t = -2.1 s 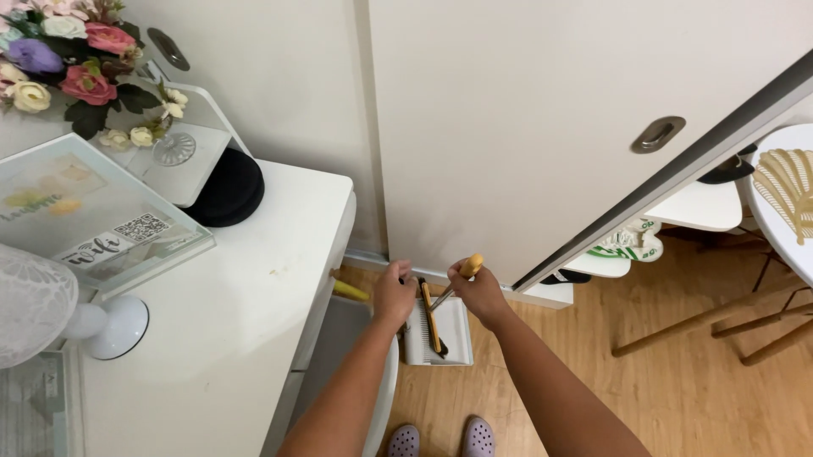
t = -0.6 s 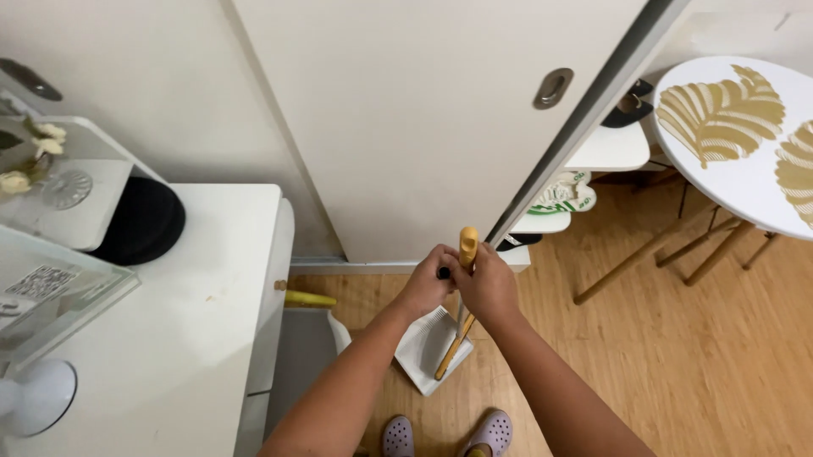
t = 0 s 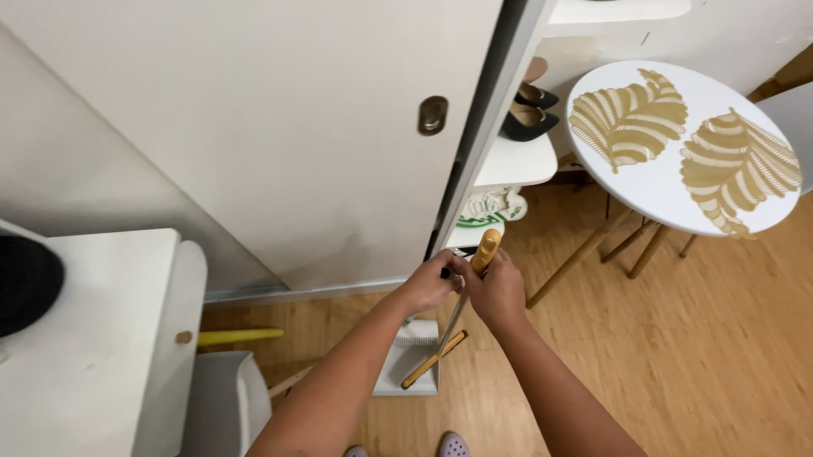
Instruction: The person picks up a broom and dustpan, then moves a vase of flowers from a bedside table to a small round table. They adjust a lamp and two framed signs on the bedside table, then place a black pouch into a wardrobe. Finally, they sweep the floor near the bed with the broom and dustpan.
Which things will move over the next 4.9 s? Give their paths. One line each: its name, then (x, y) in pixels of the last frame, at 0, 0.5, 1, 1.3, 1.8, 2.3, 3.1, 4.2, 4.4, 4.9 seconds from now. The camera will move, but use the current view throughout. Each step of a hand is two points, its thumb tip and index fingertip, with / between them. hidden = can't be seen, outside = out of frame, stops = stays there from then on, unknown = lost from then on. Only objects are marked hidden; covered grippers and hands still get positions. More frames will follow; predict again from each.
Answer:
broom with yellow grip and head: (456, 315) (519, 282) (517, 258) (509, 251) (507, 249) (509, 248) (513, 247) (503, 217) stops
gray long-handled dustpan: (406, 359) (474, 322) (493, 307) (493, 303) (494, 299) (450, 334) stops
left hand: (461, 280)/(464, 273) (505, 239)/(505, 235) (509, 220)/(498, 187) (511, 225)/(486, 180) (508, 219)/(485, 171) (500, 218)/(490, 166) (495, 219)/(490, 170) (493, 222)/(497, 175) (492, 226)/(495, 177) (488, 230)/(492, 177)
right hand: (456, 260)/(477, 270) (509, 232)/(526, 238) (517, 223)/(525, 210) (508, 226)/(514, 199) (509, 224)/(520, 188) (511, 220)/(521, 187) (517, 214)/(523, 193) (508, 204)/(500, 194) (503, 212)/(494, 201) (510, 211)/(496, 197)

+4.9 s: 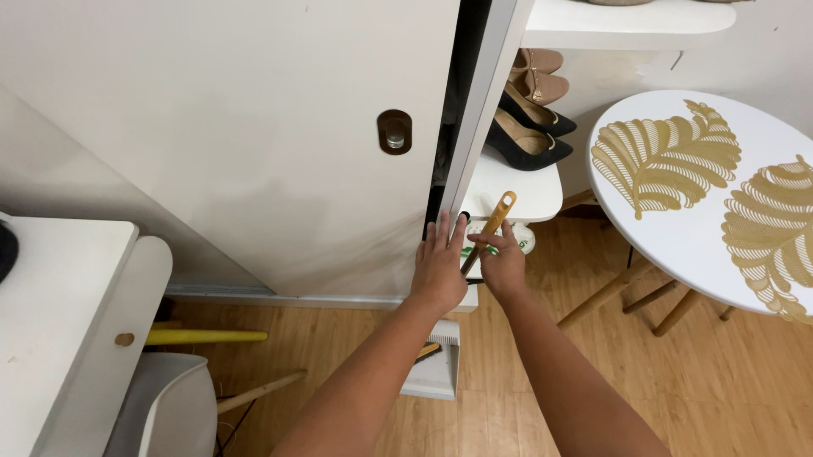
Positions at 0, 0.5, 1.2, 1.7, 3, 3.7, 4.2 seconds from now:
broom with yellow grip and head: (469, 264) (468, 267) (402, 328) stops
left hand: (450, 273)/(461, 215) (449, 271)/(461, 216) (358, 282)/(338, 224) (110, 443)/(36, 387) outside outside outside
right hand: (485, 252)/(471, 235) (482, 262)/(469, 238) (361, 291)/(377, 237) (121, 437)/(123, 347) outside outside outside

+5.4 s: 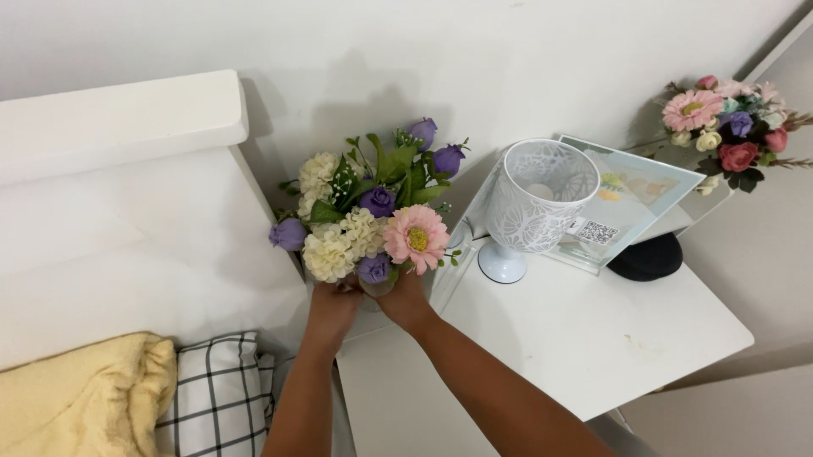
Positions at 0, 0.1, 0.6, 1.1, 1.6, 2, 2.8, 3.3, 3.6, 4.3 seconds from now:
glass vase of cream, purple and pink flowers: (371, 226) (372, 224) (372, 247) (482, 272) outside outside outside hidden hidden hidden
left hand: (361, 293)/(359, 272) (360, 294)/(359, 276) (360, 320)/(358, 298) (435, 351)/(430, 309) outside outside outside unknown
right hand: (355, 282)/(371, 243) (356, 281)/(372, 242) (373, 287)/(391, 248) (458, 329)/(483, 283) outside outside outside outside unknown

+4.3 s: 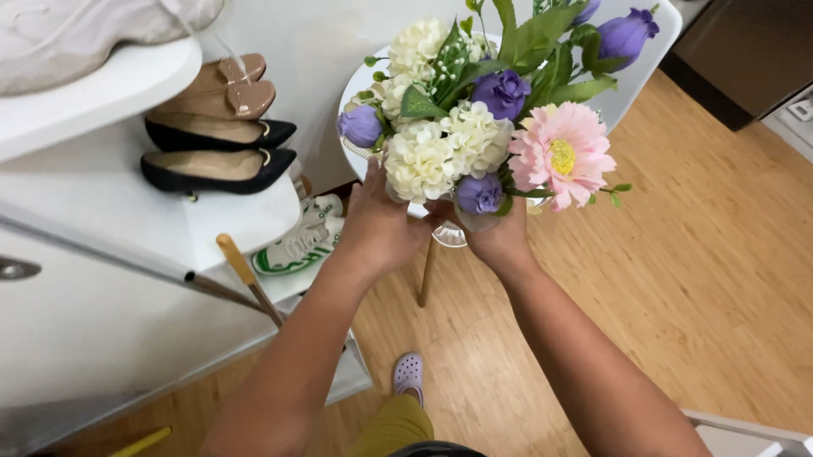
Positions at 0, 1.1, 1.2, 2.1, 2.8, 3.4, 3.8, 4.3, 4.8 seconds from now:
glass vase of cream, purple and pink flowers: (473, 142) (463, 90) (463, 90) (464, 71) (478, 34) (478, 34) (478, 34) hidden hidden
left hand: (446, 219)/(431, 156) (445, 132)/(442, 110) (452, 133)/(444, 106) (435, 148)/(417, 109) (366, 143)/(330, 114) (386, 246)/(322, 205) outside outside unknown
right hand: (441, 201)/(463, 166) (448, 151)/(451, 133) (453, 152)/(454, 138) (448, 131)/(478, 99) (400, 145)/(418, 95) (398, 239)/(396, 162) (345, 446)/(283, 355) outside unknown

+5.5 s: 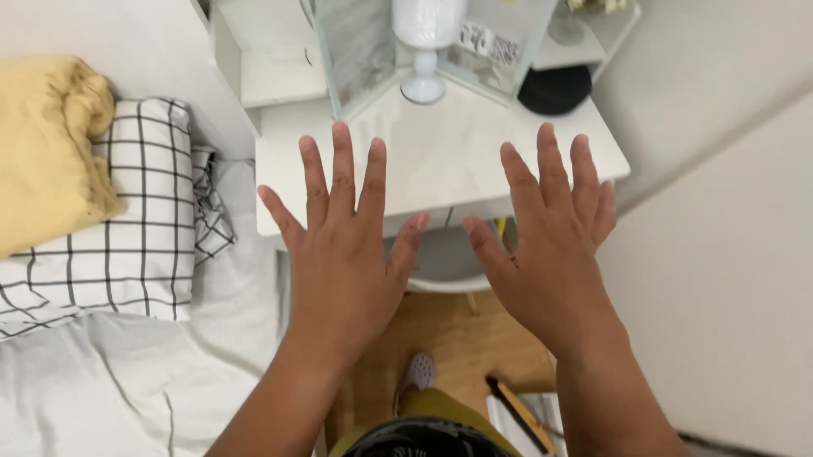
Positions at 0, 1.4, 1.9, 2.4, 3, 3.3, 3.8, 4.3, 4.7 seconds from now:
white table lamp with patterned shade: (427, 32) (427, 32) (427, 32) (445, 18) (443, 17) (445, 6) outside outside outside
left hand: (424, 218)/(376, 142) outside outside (411, 4)/outside (428, 19)/outside (427, 12)/outside (409, 12)/outside (403, 12)/outside outside
right hand: (469, 223)/(507, 152) outside outside outside outside outside outside outside outside

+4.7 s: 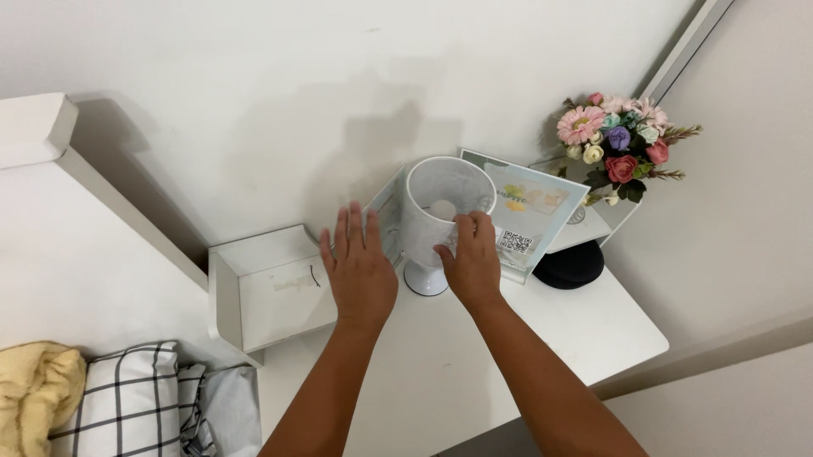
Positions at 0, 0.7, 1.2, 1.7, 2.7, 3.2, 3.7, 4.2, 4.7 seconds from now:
white table lamp with patterned shade: (441, 225) (444, 228) (436, 225) (436, 225) (436, 225) (436, 225) (441, 227) (420, 232) (366, 213)
acrylic welcome sign with text: (385, 226) (386, 245) (389, 306) (466, 326) (561, 288) (546, 280) stops
left hand: (373, 252)/(374, 212) (369, 267)/(366, 231) (351, 297)/(362, 264) (434, 286)/(457, 270) (495, 297)/(494, 241) (420, 256)/(412, 208) (367, 282)/(377, 233) (354, 277)/(351, 231) (321, 272)/(312, 225)
right hand: (437, 250)/(455, 221) (450, 252)/(470, 209) (452, 260)/(448, 215) (479, 279)/(483, 264) (545, 257)/(559, 225) (445, 294)/(442, 285) (421, 266)/(433, 252) (395, 263)/(406, 246) (351, 259)/(362, 240)

